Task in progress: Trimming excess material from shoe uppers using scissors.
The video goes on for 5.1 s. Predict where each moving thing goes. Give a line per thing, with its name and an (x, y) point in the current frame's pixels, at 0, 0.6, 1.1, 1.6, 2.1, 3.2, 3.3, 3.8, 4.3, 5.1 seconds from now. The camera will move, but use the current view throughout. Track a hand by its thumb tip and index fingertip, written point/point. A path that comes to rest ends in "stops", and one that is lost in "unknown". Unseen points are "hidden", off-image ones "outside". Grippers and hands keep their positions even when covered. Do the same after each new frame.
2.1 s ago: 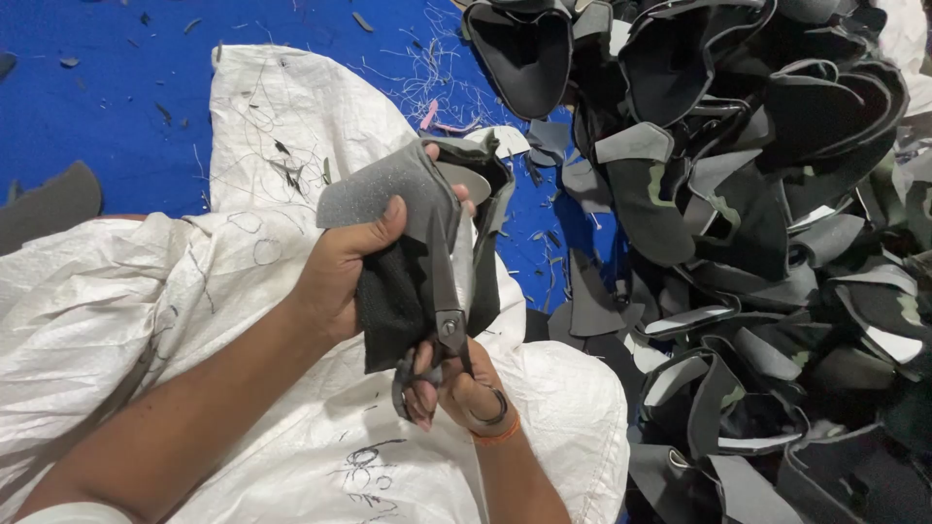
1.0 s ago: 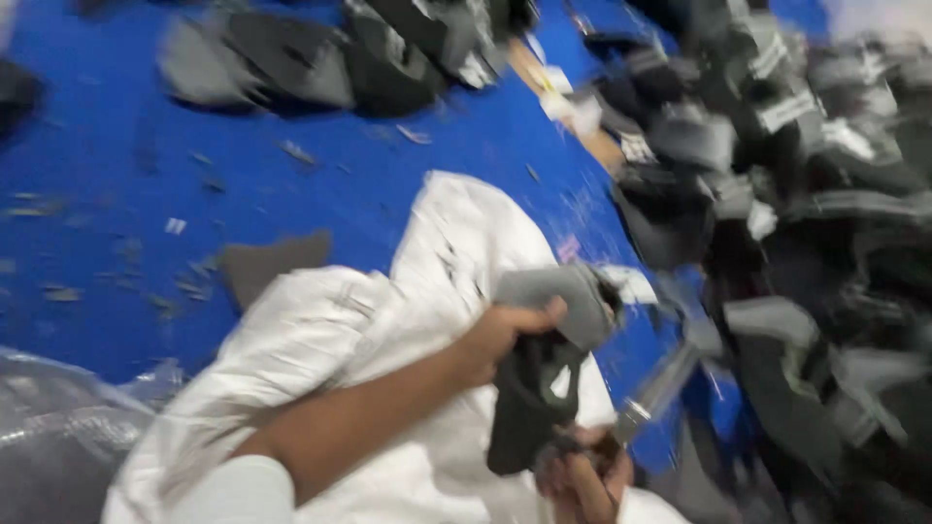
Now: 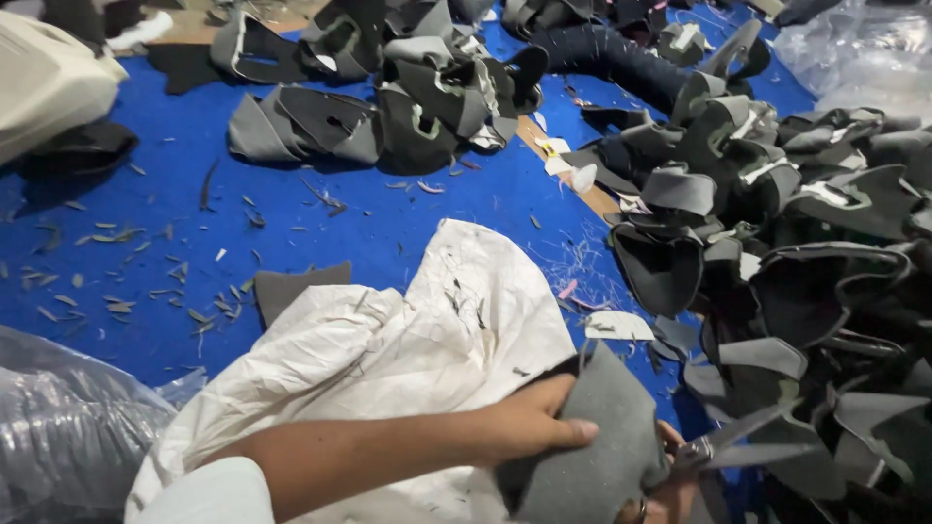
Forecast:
large metal scissors: (693, 457) (705, 478) outside outside outside (696, 471) (689, 470) (638, 435) (681, 423) (679, 440)
black and grey shoe upper: (767, 400) (767, 400) (767, 400) (902, 477) (799, 456) (561, 378) (540, 360) (550, 362) (610, 340) (606, 349)
left hand: (597, 437)/(603, 416) (487, 265)/(489, 249) (540, 381)/(542, 376) (731, 473)/(734, 456) (595, 444)/(591, 397) (591, 402)/(588, 385) (569, 390)/(573, 371) (561, 429)/(579, 395) (539, 400)/(554, 405) (544, 368)/(541, 379)
right hand: (633, 491)/(671, 471) (638, 473)/(673, 456) (703, 494)/(719, 483) (710, 502)/(724, 496) (702, 495)/(748, 496) (632, 454)/(693, 455) (632, 452)/(689, 457) (597, 446)/(636, 433) (622, 424)/(653, 406) (607, 433)/(646, 416)

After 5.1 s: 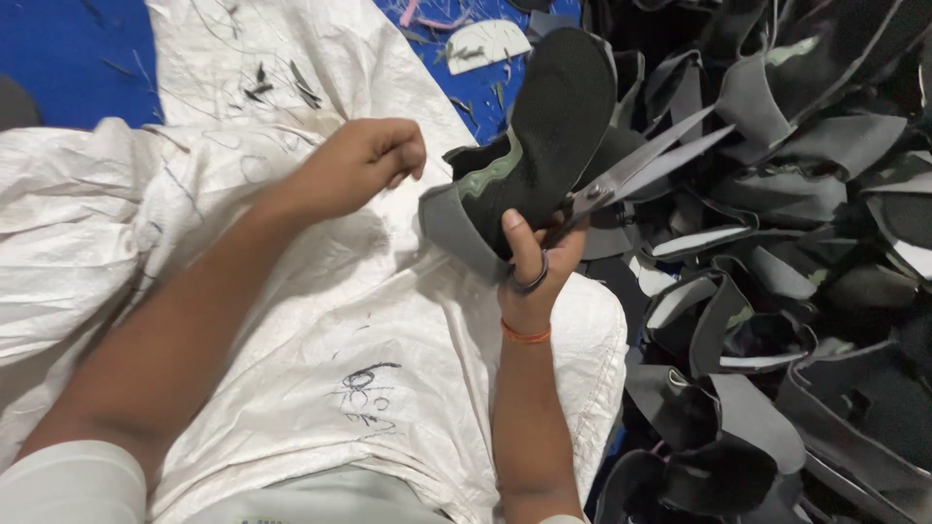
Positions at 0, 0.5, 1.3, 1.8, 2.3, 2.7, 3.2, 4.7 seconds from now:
large metal scissors: (591, 196) (431, 234) (554, 210) (551, 197) (548, 185) (546, 177) (538, 188) (461, 261)
black and grey shoe upper: (524, 160) (452, 157) (465, 192) (421, 246) (385, 190) (396, 231) (356, 239) (456, 206)
left hand: (416, 158)/(416, 174) (353, 95)/(359, 108) (359, 119)/(375, 110) (447, 155)/(442, 131) (427, 171)/(469, 141) (467, 246)/(481, 234) (441, 188)/(443, 184) (467, 163)/(483, 168)
right hand: (512, 217)/(551, 179) (437, 289)/(405, 264) (478, 212)/(524, 182) unknown

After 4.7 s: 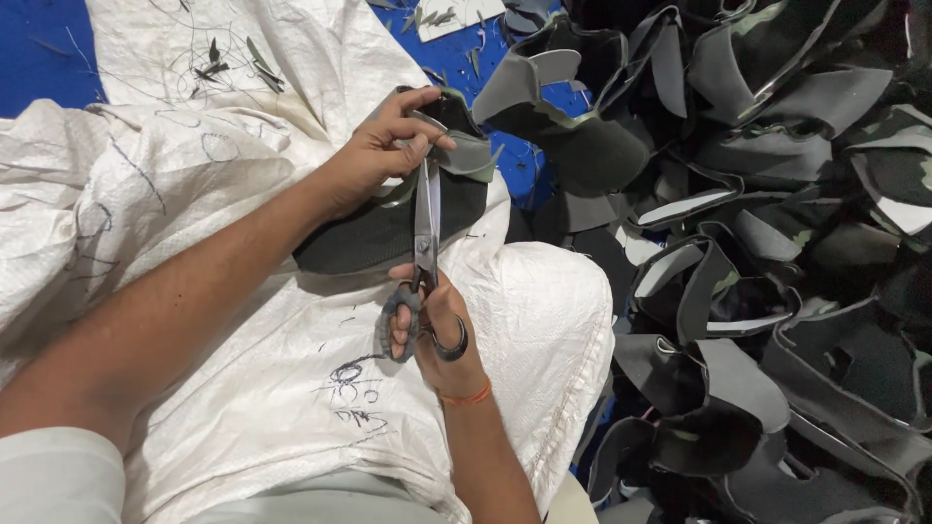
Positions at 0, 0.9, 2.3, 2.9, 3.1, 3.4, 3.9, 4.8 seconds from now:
large metal scissors: (425, 255) (597, 194) (571, 216) (594, 229) (562, 300) (573, 288) (570, 206) (435, 287)
black and grey shoe upper: (408, 196) (500, 182) (510, 200) (510, 206) (503, 219) (486, 227) (482, 201) (348, 184)
left hand: (428, 142)/(447, 148) (440, 206)/(476, 169) (443, 264)/(449, 240) (412, 226)/(455, 215) (436, 238)/(458, 218) (407, 205)/(429, 204) (387, 117)/(394, 109) (357, 177)/(366, 133)
right hand: (448, 289)/(397, 274) (540, 231)/(557, 190) (517, 239)/(519, 201) (532, 280)/(528, 209) (551, 257)/(527, 207) (573, 236)/(551, 196) (520, 280)/(504, 193) (466, 378)/(404, 279)

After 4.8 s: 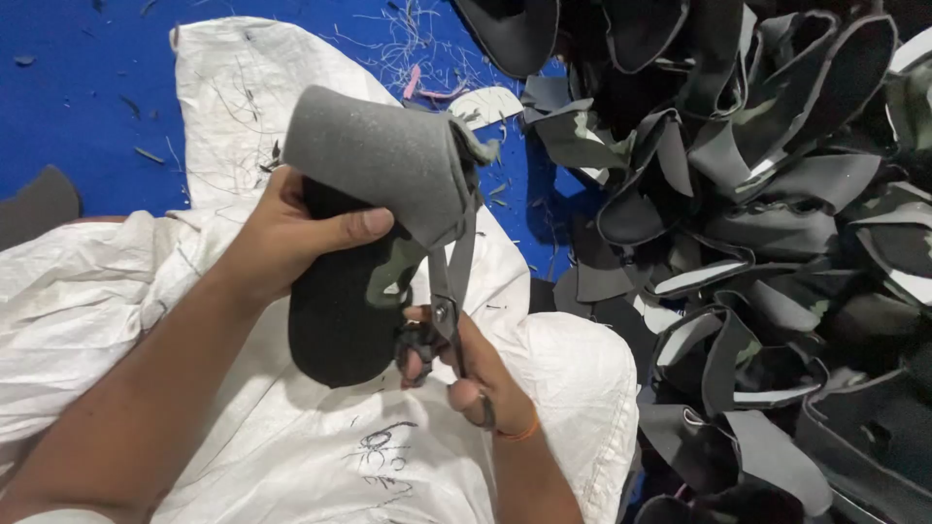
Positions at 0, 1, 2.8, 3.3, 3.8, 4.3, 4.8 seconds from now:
large metal scissors: (444, 313) (463, 314) hidden (519, 198) (598, 239) (579, 271) (504, 282)
black and grey shoe upper: (371, 226) (421, 230) (438, 211) (454, 179) (466, 218) (407, 159) (367, 132)
left hand: (379, 220)/(386, 185) (333, 178)/(421, 178) (442, 329)/(467, 271) (435, 285)/(447, 264) (407, 283)/(430, 233) (402, 213)/(400, 166) (326, 135)/(338, 120)
right hand: (471, 391)/(418, 307) (537, 360)/(418, 358) unknown

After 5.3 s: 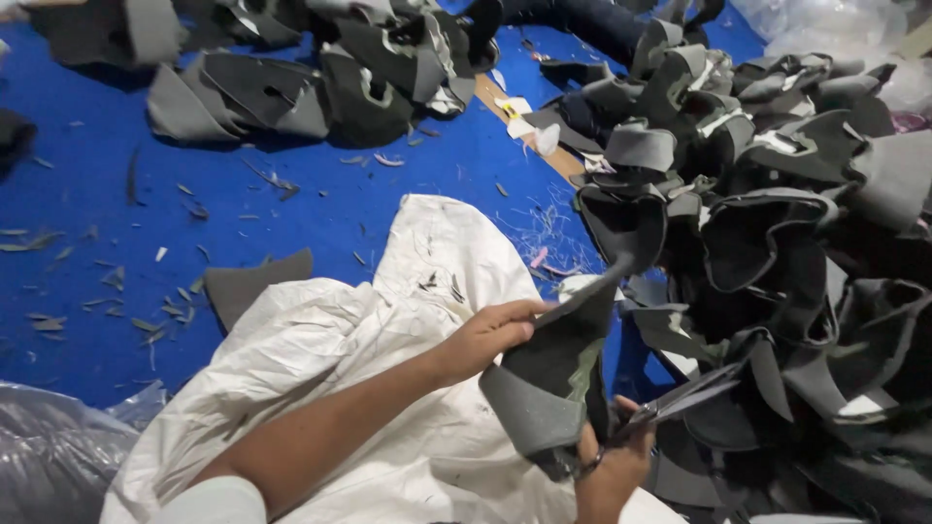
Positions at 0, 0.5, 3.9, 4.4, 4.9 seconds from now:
large metal scissors: (641, 418) (653, 413) (551, 436) stops
black and grey shoe upper: (556, 371) (483, 86) hidden hidden hidden
left hand: (532, 318)/(548, 335) (472, 103)/(459, 92) unknown
right hand: (581, 414)/(620, 397) (593, 436)/(636, 409) unknown

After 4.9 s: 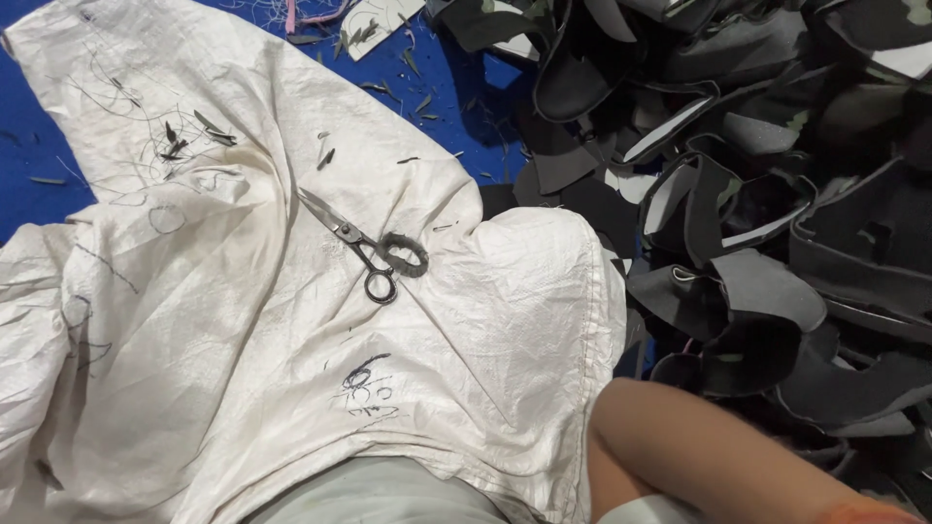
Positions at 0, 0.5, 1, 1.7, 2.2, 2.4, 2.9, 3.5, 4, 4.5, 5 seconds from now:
large metal scissors: (354, 237) (371, 230) (390, 225) (418, 218) (412, 209) (419, 195) (459, 174) (489, 183) (383, 219) (367, 222) (362, 210)
black and grey shoe upper: (488, 25) (488, 25) (524, 18) (16, 257) (288, 244) (311, 243) (363, 209) (392, 257) (372, 202) (367, 187) (370, 182)
black and grey shoe upper: hidden hidden hidden outside (385, 100) stops

